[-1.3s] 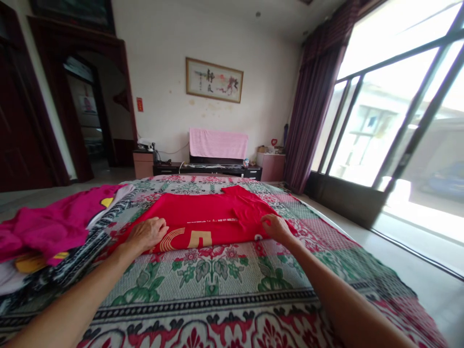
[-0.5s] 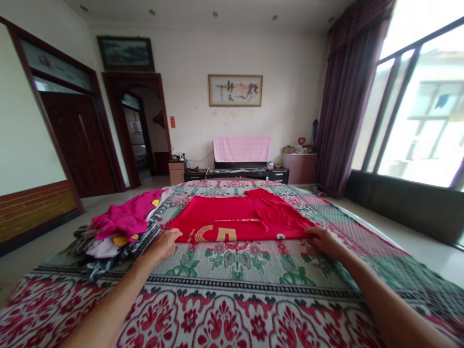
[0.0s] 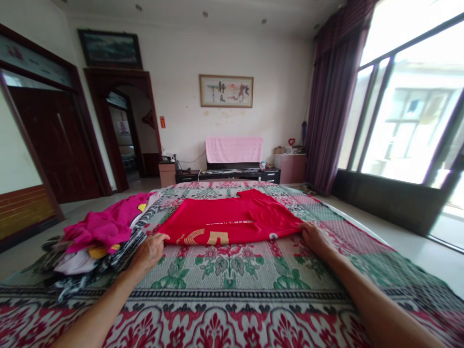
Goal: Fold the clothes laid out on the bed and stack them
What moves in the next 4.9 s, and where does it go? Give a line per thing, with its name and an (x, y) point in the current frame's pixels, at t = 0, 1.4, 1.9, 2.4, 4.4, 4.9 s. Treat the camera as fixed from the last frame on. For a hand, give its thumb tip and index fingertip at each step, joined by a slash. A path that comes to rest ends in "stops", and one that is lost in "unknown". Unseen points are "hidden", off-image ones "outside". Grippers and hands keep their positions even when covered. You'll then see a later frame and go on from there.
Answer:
red T-shirt with gold print: (226, 220) (229, 235) (233, 239) (228, 237) (223, 238) (223, 238)
left hand: (161, 241)/(170, 240) (142, 256)/(146, 260) (170, 237)/(169, 240) (179, 238)/(179, 237) stops
right hand: (303, 230)/(296, 229) (322, 243)/(322, 248) (303, 221)/(300, 223) (289, 215)/(293, 222) unknown

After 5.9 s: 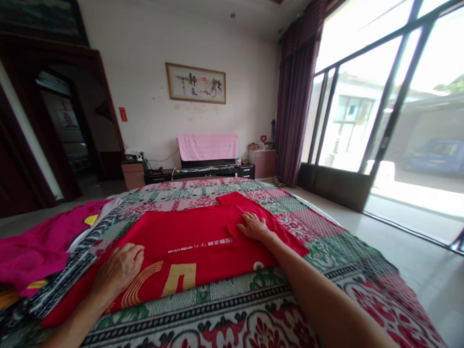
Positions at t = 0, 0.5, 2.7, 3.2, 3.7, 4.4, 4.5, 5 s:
left hand: (141, 253)/(144, 252) (141, 252)/(143, 250) (105, 235)/(110, 235) (114, 246)/(120, 245) (119, 256)/(125, 255) (126, 228)/(122, 231) (130, 229)/(126, 230) (142, 233)/(147, 235)
right hand: (237, 225)/(240, 216) (234, 217)/(237, 212) (226, 237)/(225, 229) stops

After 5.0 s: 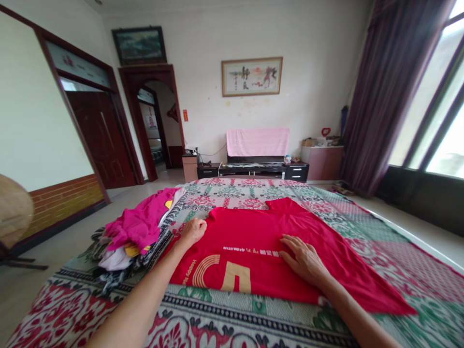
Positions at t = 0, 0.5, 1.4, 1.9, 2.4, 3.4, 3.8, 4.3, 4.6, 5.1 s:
red T-shirt with gold print: (249, 247) (250, 249) (247, 247) (247, 249) (247, 249) (249, 250) (250, 249) (252, 253) (252, 253) (247, 258)
left hand: (202, 225)/(205, 227) (209, 221)/(208, 223) (195, 222)/(191, 207) (213, 226)/(209, 217) (213, 227)/(205, 218) (201, 214)/(204, 206) (201, 212)/(202, 212) (195, 229)/(200, 227) (195, 237)/(200, 237) (193, 239)/(202, 235)
right hand: (282, 251)/(279, 241) (282, 252)/(279, 241) (282, 251)/(279, 241) (281, 251)/(279, 240) (282, 251)/(279, 240) (282, 252)/(279, 241) (282, 252)/(279, 241) (282, 253)/(279, 241) (283, 248)/(280, 238) (263, 211)/(264, 210)

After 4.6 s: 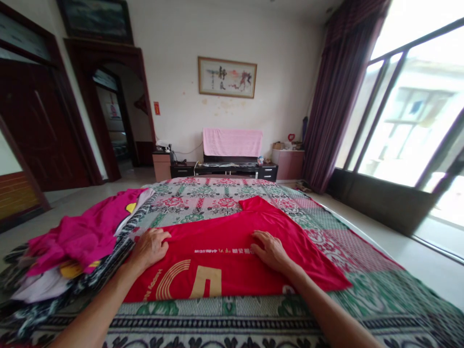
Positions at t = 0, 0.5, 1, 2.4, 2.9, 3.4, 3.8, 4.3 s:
red T-shirt with gold print: (225, 251) (220, 257) stops
left hand: (163, 241)/(169, 240) (161, 244)/(171, 238) (159, 233)/(166, 231) (157, 239)/(164, 238) (155, 240)/(163, 237) (148, 231)/(155, 228) (161, 224)/(166, 218) (160, 215)/(166, 209)
right hand: (253, 244)/(251, 234) (237, 209)/(237, 208) (252, 203)/(250, 201) unknown

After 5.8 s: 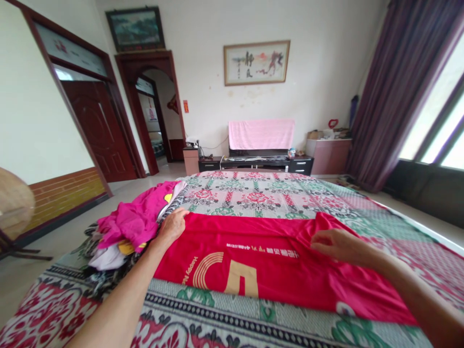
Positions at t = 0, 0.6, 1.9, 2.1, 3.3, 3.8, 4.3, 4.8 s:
left hand: (183, 221)/(191, 216) (193, 226)/(191, 219) (314, 253)/(317, 259) (305, 238)/(310, 238) (293, 239)/(299, 242) (278, 233)/(281, 232) (279, 238)/(282, 237) (297, 246)/(297, 247)
right hand: (312, 238)/(317, 245) (322, 232)/(317, 235) (352, 247)/(353, 252) (360, 243)/(357, 245) (351, 265)/(353, 272) (319, 255)/(317, 253) (303, 242)/(294, 240) (355, 233)/(345, 225)

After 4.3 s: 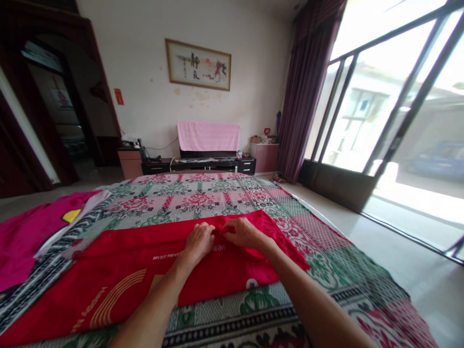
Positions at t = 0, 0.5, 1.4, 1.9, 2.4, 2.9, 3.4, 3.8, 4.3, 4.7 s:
left hand: (211, 236)/(215, 234) (225, 239)/(226, 240) (216, 248)/(223, 239) (217, 249)/(224, 240) (217, 251)/(222, 239) (217, 252)/(224, 245) (218, 252)/(224, 245) (218, 254)/(225, 246) (201, 243)/(206, 240) (200, 243)/(202, 234)
right hand: (227, 235)/(221, 234) (268, 217)/(263, 212) (237, 230)/(237, 220) (237, 229)/(236, 221) (238, 229)/(237, 222) (244, 226)/(242, 217) (267, 221)/(265, 212) (265, 216)/(261, 211) (252, 218)/(243, 215) (250, 223)/(243, 224)

